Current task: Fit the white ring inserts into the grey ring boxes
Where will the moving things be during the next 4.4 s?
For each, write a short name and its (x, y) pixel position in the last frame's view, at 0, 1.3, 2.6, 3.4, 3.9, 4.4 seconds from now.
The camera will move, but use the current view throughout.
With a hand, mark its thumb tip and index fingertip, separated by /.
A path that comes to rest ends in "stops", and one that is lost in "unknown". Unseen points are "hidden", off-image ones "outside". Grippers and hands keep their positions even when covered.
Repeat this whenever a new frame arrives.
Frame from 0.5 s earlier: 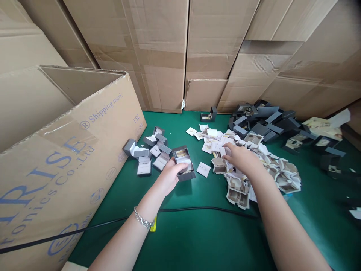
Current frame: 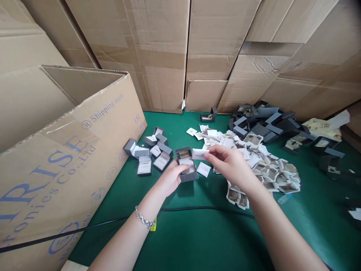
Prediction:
grey ring box: (187, 164) (193, 173) (185, 166) (185, 160) (186, 152) (186, 152)
flat white lid insert: (200, 154) (191, 167) (182, 159) (185, 156) (186, 154) (186, 152)
white ring insert: hidden hidden (218, 163) (205, 156) (201, 160) (196, 168)
left hand: (190, 164)/(190, 155) (195, 175)/(196, 161) (186, 163)/(182, 152) (188, 165)/(182, 147) (199, 173)/(189, 148) (204, 179)/(195, 156)
right hand: (205, 155)/(205, 158) (199, 161)/(197, 149) (220, 162)/(217, 165) (210, 157)/(209, 159) (207, 155)/(208, 165) (195, 169)/(196, 173)

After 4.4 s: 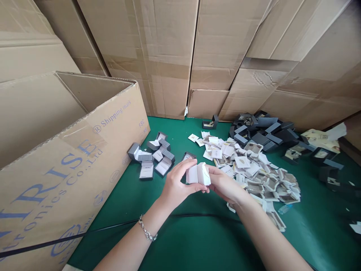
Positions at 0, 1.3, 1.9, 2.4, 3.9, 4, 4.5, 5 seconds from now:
white ring insert: (198, 175) (190, 172) (196, 176) (196, 176) (193, 174) (195, 174) (201, 171) (192, 175)
left hand: (205, 186)/(197, 162) (198, 176)/(193, 163) (201, 182)/(198, 164) (196, 179)/(200, 162) (194, 175)/(193, 166) (192, 174)/(193, 166) (188, 168)/(193, 159) (189, 164)/(198, 172)
right hand: (197, 175)/(198, 180) (195, 176)/(198, 168) (192, 184)/(195, 157) (194, 182)/(195, 160) (191, 179)/(191, 162) (192, 179)/(191, 160) (203, 176)/(198, 156) (198, 179)/(186, 162)

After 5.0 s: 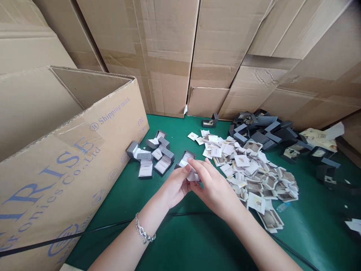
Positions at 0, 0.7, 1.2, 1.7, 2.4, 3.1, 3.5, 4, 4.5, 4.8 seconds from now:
grey ring box: (186, 160) (186, 160) (186, 160) (186, 160) (186, 160) (187, 164) (188, 161) (188, 163) (194, 166) (194, 166)
white ring insert: (192, 174) (193, 177) (194, 178) (191, 171) (195, 174) (202, 167) (207, 160) (199, 163) (198, 160) (196, 161)
left hand: (189, 162)/(199, 171) (191, 168)/(200, 174) (192, 168)/(201, 173) (187, 161)/(196, 165) (189, 163)/(199, 168) (188, 162)/(188, 166) (192, 170)/(185, 157) (189, 168)/(183, 155) (192, 172)/(192, 157) (192, 173)/(190, 156)
right hand: (199, 178)/(187, 160) (203, 174)/(198, 172) (203, 172)/(197, 173) (197, 176)/(194, 166) (199, 177)/(191, 166) (204, 172)/(199, 160) (207, 167)/(206, 155) (197, 170)/(196, 160) (197, 166)/(200, 156) (195, 168)/(196, 156)

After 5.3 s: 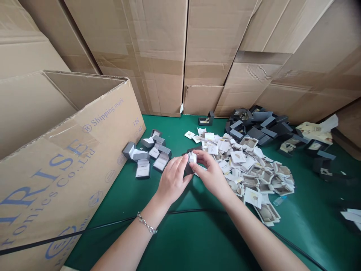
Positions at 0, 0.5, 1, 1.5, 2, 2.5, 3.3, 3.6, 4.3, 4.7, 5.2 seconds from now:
flat white lid insert: hidden hidden hidden hidden hidden hidden (198, 153) (196, 152) (191, 152) (189, 152) (187, 153)
left hand: (189, 171)/(187, 155) (189, 172)/(190, 159) (190, 172)/(184, 154) (191, 173)/(186, 158) (189, 173)/(186, 157) (191, 173)/(185, 157) (190, 172)/(183, 155) (190, 173)/(180, 152) (187, 162)/(184, 156) (189, 169)/(188, 159) (189, 168)/(188, 160)
right hand: (192, 164)/(192, 153) (191, 166)/(191, 156) (192, 166)/(186, 158) (193, 166)/(189, 161) (191, 166)/(187, 160) (192, 167)/(189, 163) (187, 174)/(185, 159) (183, 176)/(181, 155) (190, 169)/(185, 157) (196, 167)/(191, 154) (194, 167)/(190, 159)

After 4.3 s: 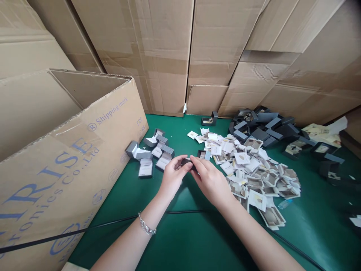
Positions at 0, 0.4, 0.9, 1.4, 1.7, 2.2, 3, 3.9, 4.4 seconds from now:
grey ring box: (191, 163) (192, 160) (192, 162) (191, 161) (191, 163) (192, 159) (179, 155) (183, 149) (183, 153)
flat white lid insert: (195, 152) (192, 152) (191, 153) (189, 153) (190, 156) (193, 153) (180, 153) (185, 147) (184, 149)
white ring insert: (192, 159) (192, 157) hidden hidden hidden hidden (178, 160) (180, 155) (179, 158)
grey ring box: hidden hidden hidden hidden hidden hidden (253, 131) (230, 150) (196, 162)
left hand: (191, 162)/(187, 156) (193, 169)/(191, 159) (193, 168)/(191, 160) (192, 170)/(192, 162) (193, 172)/(192, 167) (187, 173)/(191, 168) (187, 171)/(186, 160) (186, 167)/(191, 156) (199, 170)/(193, 152)
right hand: (194, 169)/(189, 157) (200, 167)/(195, 154) (198, 168)/(194, 159) (198, 169)/(192, 160) (197, 170)/(193, 166) (198, 170)/(190, 169) (250, 132)/(252, 130) (221, 154)/(236, 135) (195, 169)/(192, 155)

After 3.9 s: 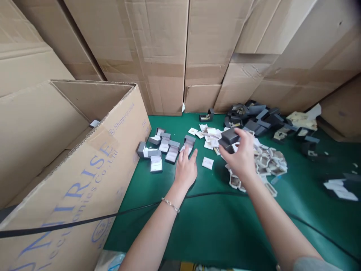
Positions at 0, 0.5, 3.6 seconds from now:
grey ring box: (188, 145) (192, 133) (192, 133)
white ring insert: (186, 150) (190, 134) (190, 134)
grey ring box: (229, 140) (201, 154) (192, 159)
left hand: (193, 160)/(196, 150) (204, 161)/(197, 146) (192, 155)/(189, 149)
right hand: (222, 144)/(233, 127) (201, 160)/(197, 149) (242, 132)/(239, 130)

